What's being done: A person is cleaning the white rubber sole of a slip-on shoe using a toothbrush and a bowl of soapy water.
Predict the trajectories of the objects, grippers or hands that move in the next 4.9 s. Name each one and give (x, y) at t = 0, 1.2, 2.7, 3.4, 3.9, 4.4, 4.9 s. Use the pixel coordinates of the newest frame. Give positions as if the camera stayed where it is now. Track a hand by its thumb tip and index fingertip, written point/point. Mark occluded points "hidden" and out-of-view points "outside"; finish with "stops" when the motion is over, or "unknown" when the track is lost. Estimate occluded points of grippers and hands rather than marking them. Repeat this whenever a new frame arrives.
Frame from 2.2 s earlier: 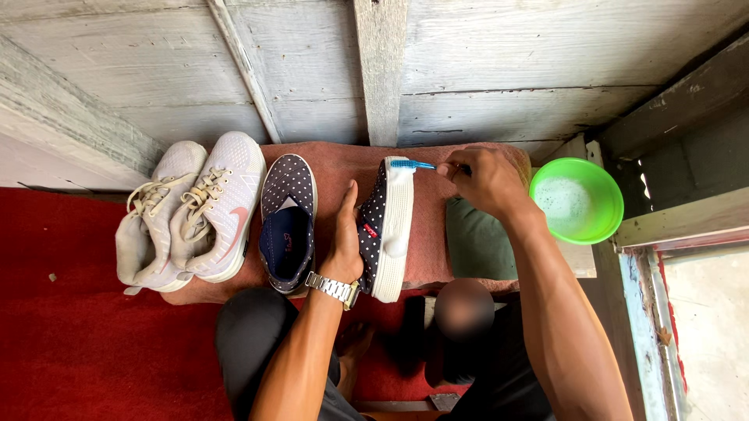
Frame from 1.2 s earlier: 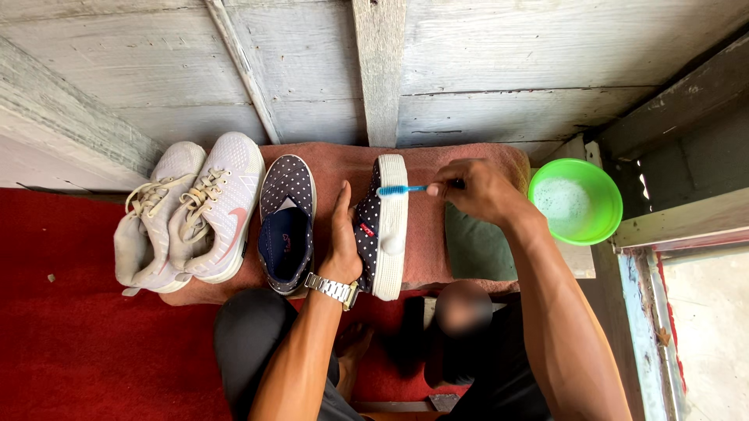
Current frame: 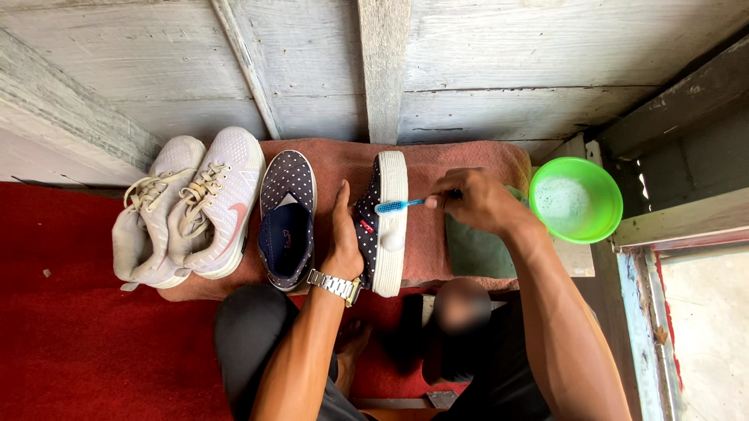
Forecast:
blue toothbrush: (417, 202) (420, 204) (418, 219) (414, 227) (417, 191) (413, 192) (411, 203)
left hand: (344, 173)/(376, 192) (348, 173)/(375, 191) (341, 163)/(366, 196) (342, 165)/(366, 196) (343, 166)/(369, 190) (344, 174)/(369, 184) (346, 172)/(362, 178)
right hand: (435, 201)/(427, 200) (435, 207)/(440, 194) (438, 218)/(435, 208) (435, 224)/(432, 215) (442, 194)/(446, 183) (431, 193)/(439, 186) (430, 203)/(436, 195)

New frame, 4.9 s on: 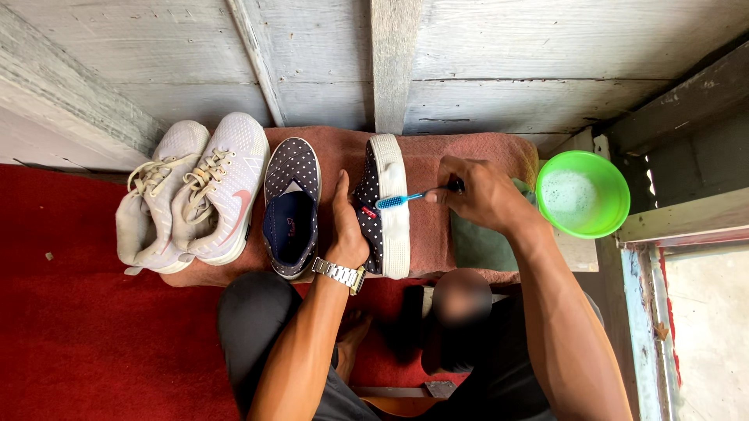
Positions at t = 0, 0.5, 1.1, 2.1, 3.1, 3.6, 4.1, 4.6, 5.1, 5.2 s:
blue toothbrush: (417, 195) (420, 183) (431, 170) (437, 150) (427, 148) (422, 150) (422, 148) (425, 146) (432, 159) (432, 159)
left hand: (352, 162)/(368, 168) (358, 165)/(364, 168) (371, 168)/(367, 168) (360, 165)/(358, 166) (365, 162)/(362, 164) stops
right hand: (436, 195)/(442, 188) (436, 184)/(444, 174) (441, 176)/(457, 169) (452, 161)/(464, 155) (440, 159)/(448, 157) (441, 158)/(444, 161) (436, 153)/(440, 156) (438, 153)/(446, 159) (453, 164)/(458, 164) (450, 166)/(457, 163)

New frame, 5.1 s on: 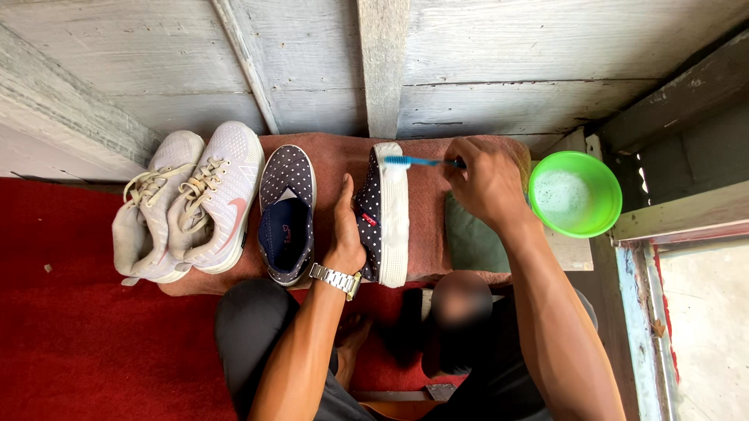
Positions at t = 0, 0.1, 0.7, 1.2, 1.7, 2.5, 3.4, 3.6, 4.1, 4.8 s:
blue toothbrush: (426, 163) (426, 162) (425, 167) (423, 177) (422, 189) (430, 187) (419, 217) (423, 186) (420, 217) (420, 229)
left hand: (360, 167)/(357, 169) (360, 169)/(358, 170) (362, 168)/(361, 171) (364, 165)/(360, 167) (361, 173)/(364, 174) (346, 167)/(377, 183) (345, 165)/(369, 172) (347, 169)/(370, 178) (357, 179)/(370, 198) (351, 204)/(353, 175)
right hand: (447, 167)/(452, 167) (444, 169)/(451, 165) (443, 175)/(446, 172) (444, 181)/(443, 174) (438, 191)/(437, 189) (445, 191)/(446, 185) (438, 219)/(435, 213) (441, 192)/(443, 185) (436, 220)/(437, 213) (442, 227)/(437, 224)

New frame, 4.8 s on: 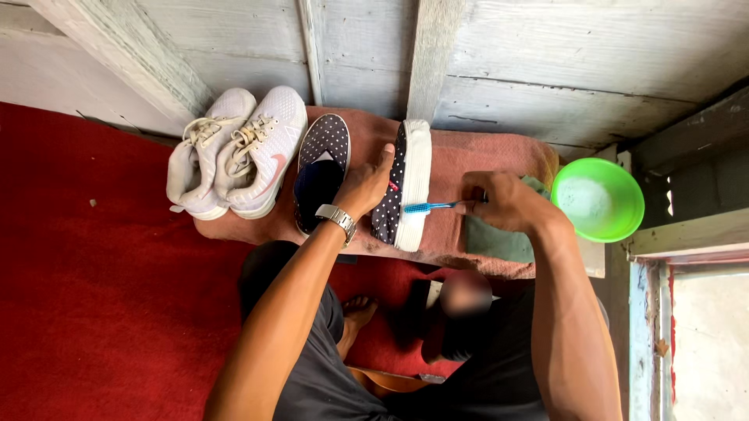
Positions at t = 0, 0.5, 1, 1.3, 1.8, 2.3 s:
blue toothbrush: (445, 205) (451, 183) (449, 214) (454, 196) (444, 215) (448, 196)
left hand: (384, 173)/(388, 148) (392, 159)/(395, 181) (383, 152)/(396, 175) (397, 152)/(397, 166) stops
right hand: (466, 205)/(461, 203) (470, 192)/(472, 187) (467, 216)/(461, 216) (469, 203)/(470, 199) (464, 218)/(457, 218) (469, 200)/(465, 198)

